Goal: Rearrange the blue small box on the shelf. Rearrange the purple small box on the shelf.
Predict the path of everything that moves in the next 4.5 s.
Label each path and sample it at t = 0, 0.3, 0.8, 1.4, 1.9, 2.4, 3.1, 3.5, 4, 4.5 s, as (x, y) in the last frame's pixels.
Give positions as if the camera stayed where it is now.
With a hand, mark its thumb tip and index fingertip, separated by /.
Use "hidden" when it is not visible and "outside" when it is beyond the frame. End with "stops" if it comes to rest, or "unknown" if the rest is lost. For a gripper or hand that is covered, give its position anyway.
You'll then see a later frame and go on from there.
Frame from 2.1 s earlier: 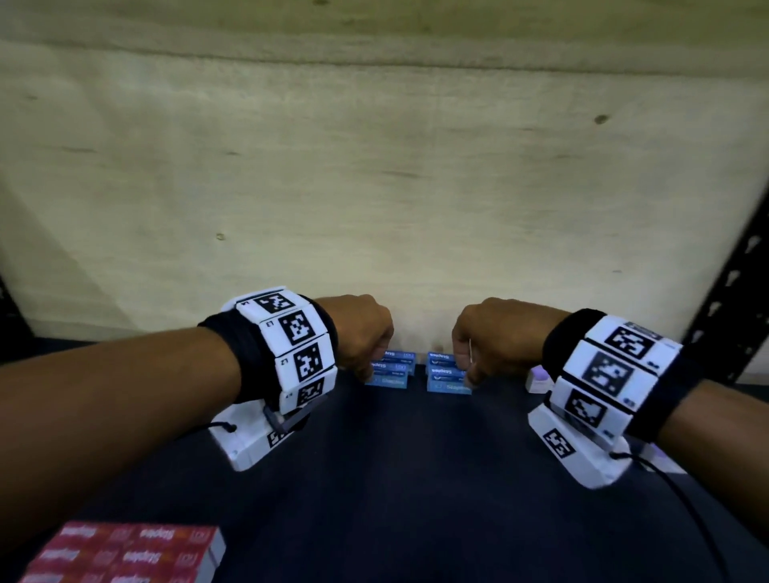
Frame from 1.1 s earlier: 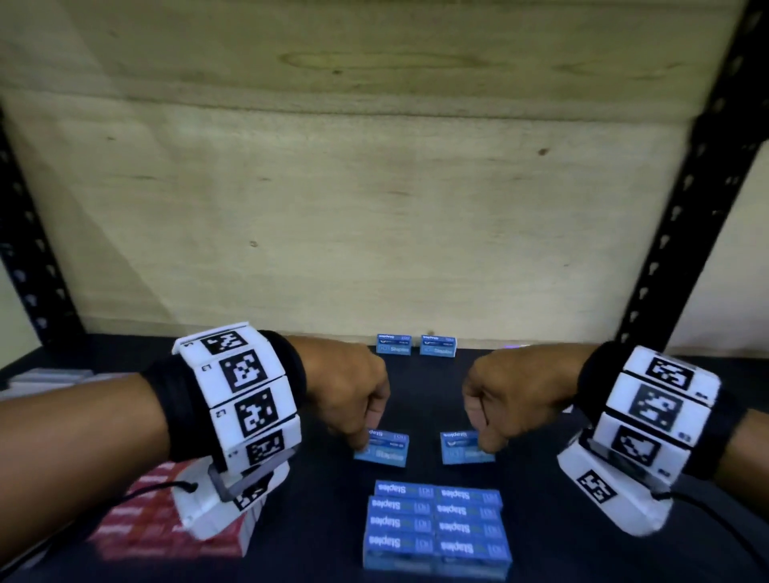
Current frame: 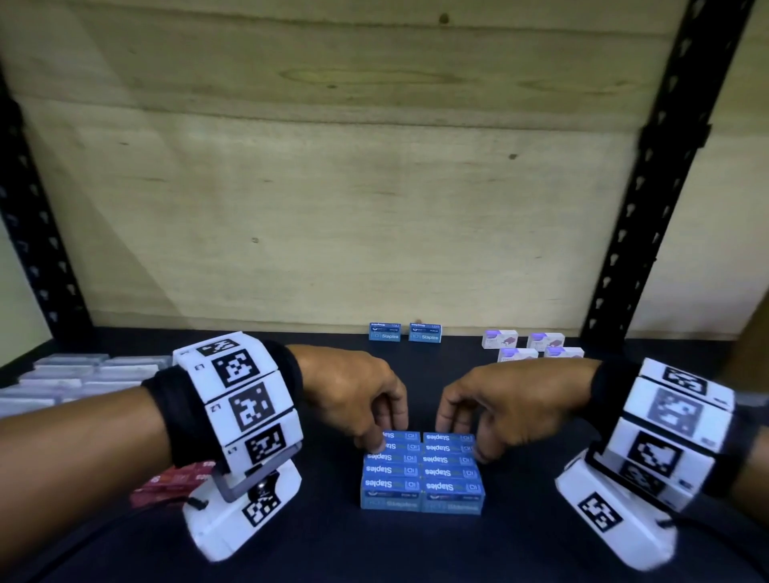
small blue staples box: (399, 439) (399, 438) (394, 437) (394, 437) (394, 437) (394, 437) (394, 437) (394, 437) (397, 437) (371, 424)
small blue staples box: (448, 440) (446, 440) (446, 439) (446, 439) (446, 439) (446, 439) (446, 439) (446, 439) (448, 439) (419, 425)
small blue staples box: (384, 332) (384, 332) (384, 332) (387, 330) (373, 354) (375, 422) (386, 429) (397, 427) (397, 427) (372, 415)
small blue staples box: (425, 333) (425, 333) (425, 333) (423, 336) (437, 352) (455, 423) (452, 432) (444, 429) (447, 429) (417, 416)
block of blue staples boxes: (422, 478) (422, 478) (422, 478) (422, 478) (422, 478) (422, 478) (422, 478) (422, 478) (423, 471) (391, 459)
left hand: (385, 444)/(405, 428) (388, 445)/(406, 430) (396, 344)/(393, 335) (380, 330)/(386, 321) (370, 348)/(375, 343) (365, 416)/(375, 413) (376, 417)/(389, 421) (401, 420)/(405, 418) (390, 513)/(385, 441) (380, 484)/(371, 416)
right hand: (479, 451)/(439, 434) (479, 451)/(436, 436) (440, 345)/(436, 337) (432, 334)/(430, 327) (446, 348)/(445, 343) (466, 423)/(467, 418) (466, 421)/(460, 432) (454, 418)/(452, 429) (478, 527)/(459, 435) (447, 496)/(426, 414)

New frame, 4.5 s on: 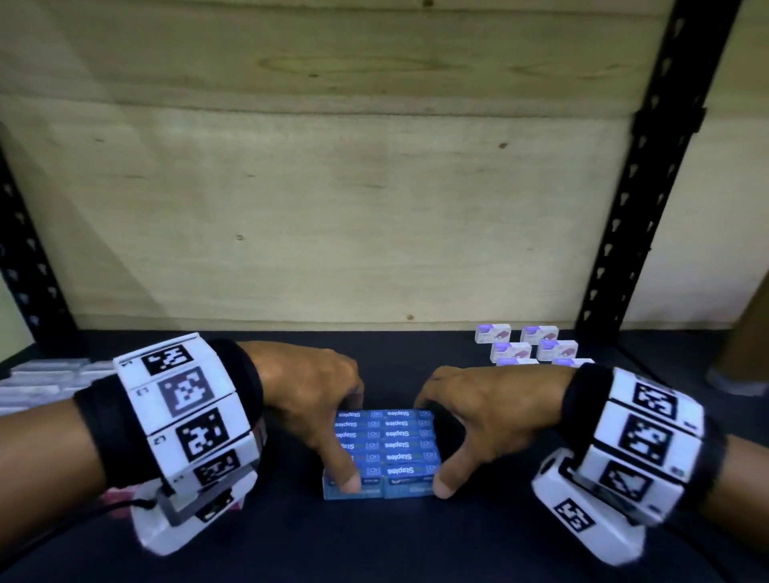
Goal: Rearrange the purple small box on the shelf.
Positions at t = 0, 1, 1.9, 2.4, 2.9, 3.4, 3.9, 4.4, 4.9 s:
block of blue staples boxes: (383, 458) (341, 470) stops
small purple and white box: (517, 363) (521, 368) (559, 461) (568, 463) (568, 462) (569, 462) (560, 464) stops
small purple and white box: (573, 363) (571, 366) (619, 456) (619, 467) stops
small purple and white box: (511, 352) (511, 352) (511, 352) (511, 352) (511, 352) (511, 352) (511, 352) (517, 353) (518, 390)
small purple and white box: (556, 350) (556, 350) (556, 350) (556, 350) (556, 350) (556, 350) (556, 350) (557, 350) (577, 386)
left hand: (367, 487)/(360, 416) (518, 363)/(504, 353) (547, 453)/(528, 432) (561, 461)/(540, 430) (559, 465)/(539, 433) (565, 480)/(540, 433) (535, 368)/(514, 356) (511, 354)/(496, 338) (519, 380)/(508, 370)
right hand: (437, 497)/(416, 412) (585, 361)/(572, 353) (623, 463)/(625, 451) (617, 473)/(620, 459) (616, 470)/(615, 454) (618, 486)/(607, 449) (585, 371)/(586, 356) (577, 349)/(567, 337) (598, 383)/(588, 372)

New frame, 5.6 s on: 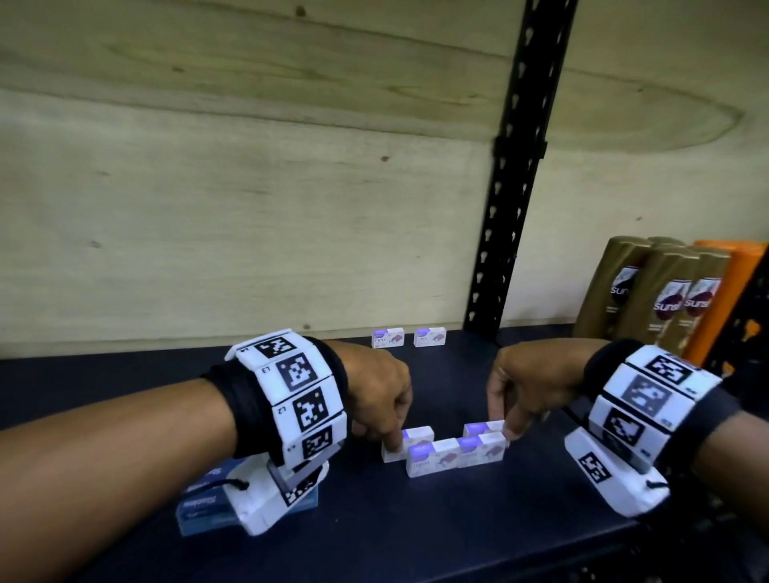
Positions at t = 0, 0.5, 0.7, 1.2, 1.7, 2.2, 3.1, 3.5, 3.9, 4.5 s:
small purple and white box: (408, 441) (418, 439) (432, 438) (439, 438) (427, 440) (427, 440) (427, 440) (427, 440) (427, 440) (435, 438)
small purple and white box: (387, 338) (387, 338) (387, 338) (387, 338) (387, 337) (387, 336) (388, 361) (396, 407) (408, 433) (428, 428)
small purple and white box: (429, 337) (429, 337) (429, 337) (429, 337) (429, 337) (429, 337) (435, 349) (458, 394) (480, 421) (478, 423)
left hand: (403, 441)/(393, 432) (430, 479)/(418, 439) (443, 472)/(427, 442) (446, 464)/(438, 438) (404, 411)/(413, 371) (388, 335)/(371, 318) (385, 361)/(377, 353) (395, 403)/(387, 396) (397, 441)/(390, 430) (429, 481)/(421, 439)
right hand: (504, 437)/(498, 432) (500, 466)/(476, 440) (488, 463)/(468, 440) (477, 466)/(458, 442) (490, 410)/(455, 376) (445, 334)/(434, 317) (448, 351)/(448, 345) (477, 396)/(476, 388) (500, 432)/(499, 428) (494, 468)/(461, 429)

